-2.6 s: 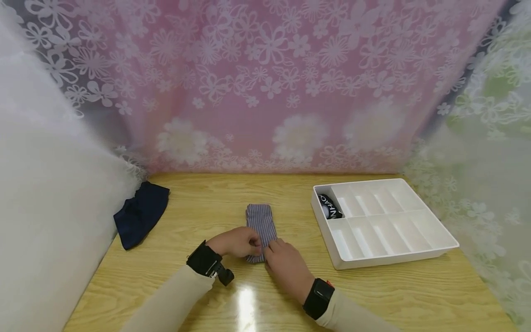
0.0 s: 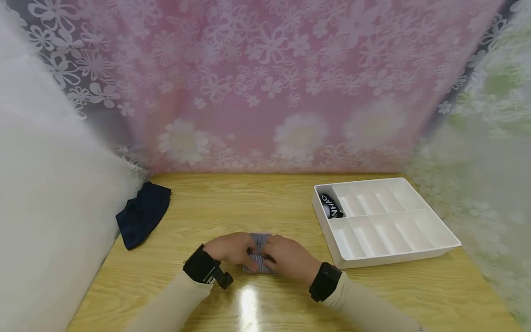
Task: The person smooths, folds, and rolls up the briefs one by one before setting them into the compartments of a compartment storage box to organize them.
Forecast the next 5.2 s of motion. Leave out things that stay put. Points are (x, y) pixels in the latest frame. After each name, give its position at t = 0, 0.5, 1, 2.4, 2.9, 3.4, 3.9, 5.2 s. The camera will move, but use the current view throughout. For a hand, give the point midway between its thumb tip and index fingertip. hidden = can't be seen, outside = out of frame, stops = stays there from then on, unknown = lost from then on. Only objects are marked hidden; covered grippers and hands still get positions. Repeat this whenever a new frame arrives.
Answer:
gray-purple striped briefs: (259, 253) (257, 250) (261, 249) (257, 243) (256, 242) (263, 249) (280, 233) (347, 198)
left hand: (256, 264) (258, 253) (261, 255) (260, 243) (259, 245) (261, 253) (282, 235) (258, 223)
right hand: (268, 262) (268, 257) (266, 256) (264, 247) (266, 240) (269, 248) (291, 232) (352, 200)

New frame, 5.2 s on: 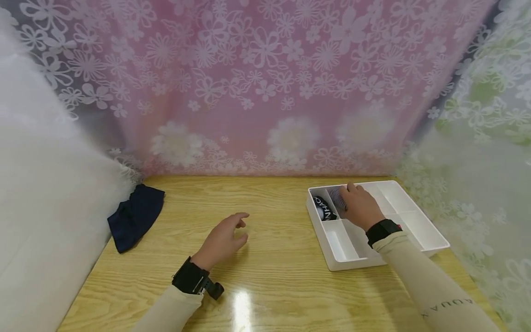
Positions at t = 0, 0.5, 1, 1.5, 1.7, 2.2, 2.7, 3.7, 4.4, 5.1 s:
navy blue briefs: (136, 217) (136, 217) (136, 217) (137, 209) (137, 210) (142, 213) (144, 214) (239, 291) (240, 295) (243, 300)
left hand: (253, 225) (235, 221) (184, 199) (152, 206) (149, 208) (144, 217) (145, 218) (215, 227) (239, 266) (246, 269)
right hand: (345, 202) (344, 211) (303, 210) (281, 231) (285, 239) (292, 251) (291, 249) (289, 246) (268, 285) (253, 274)

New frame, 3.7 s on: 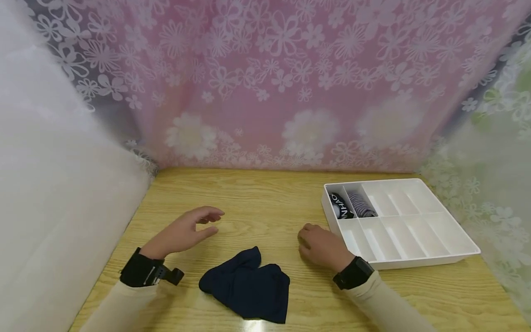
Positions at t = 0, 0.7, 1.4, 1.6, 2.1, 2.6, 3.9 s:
navy blue briefs: (251, 288) (252, 292) (254, 298) (257, 300) (265, 256) (253, 214) (266, 282)
left hand: (227, 223) (252, 262) (258, 267) (243, 285) (223, 231) (180, 208) (240, 289)
right hand: (303, 244) (280, 284) (265, 272) (273, 275) (299, 220) (336, 208) unknown

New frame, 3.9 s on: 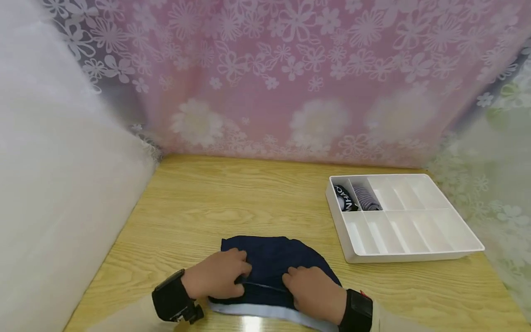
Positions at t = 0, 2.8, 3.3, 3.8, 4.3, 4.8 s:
navy blue briefs: (270, 271) (253, 246) (255, 209) (265, 216) (264, 237) (266, 264)

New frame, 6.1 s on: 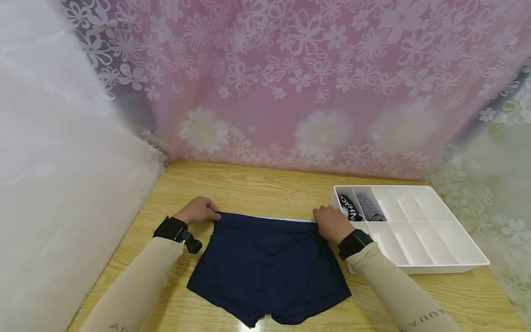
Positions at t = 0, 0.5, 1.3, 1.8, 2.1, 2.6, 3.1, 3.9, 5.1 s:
navy blue briefs: (268, 267) (265, 266) (270, 262) (271, 263) (271, 262) (268, 257) (281, 254) (297, 261) (275, 249)
left hand: (223, 215) (223, 216) (223, 216) (224, 216) (224, 216) (225, 202) (279, 184) (308, 210) (256, 260)
right hand: (323, 221) (289, 229) (200, 295) (198, 291) (197, 288) (200, 296) (286, 268) (348, 277) (300, 227)

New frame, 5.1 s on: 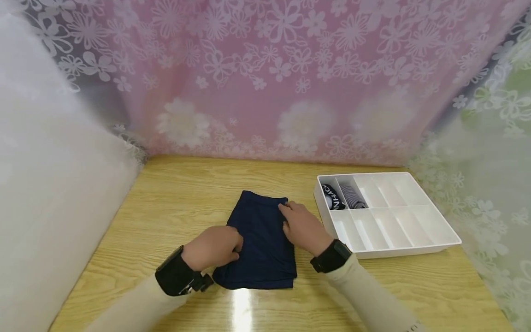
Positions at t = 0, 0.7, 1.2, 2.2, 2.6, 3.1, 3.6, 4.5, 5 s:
navy blue briefs: (261, 243) (259, 241) (259, 242) (246, 228) (248, 229) (246, 229) (247, 229) (247, 227) (249, 245)
left hand: (242, 254) (233, 278) (236, 283) (223, 217) (228, 251) (214, 237) (219, 256) (220, 253) (218, 274)
right hand: (286, 218) (286, 213) (286, 212) (286, 246) (298, 248) (288, 242) (280, 261) (289, 251) (295, 265)

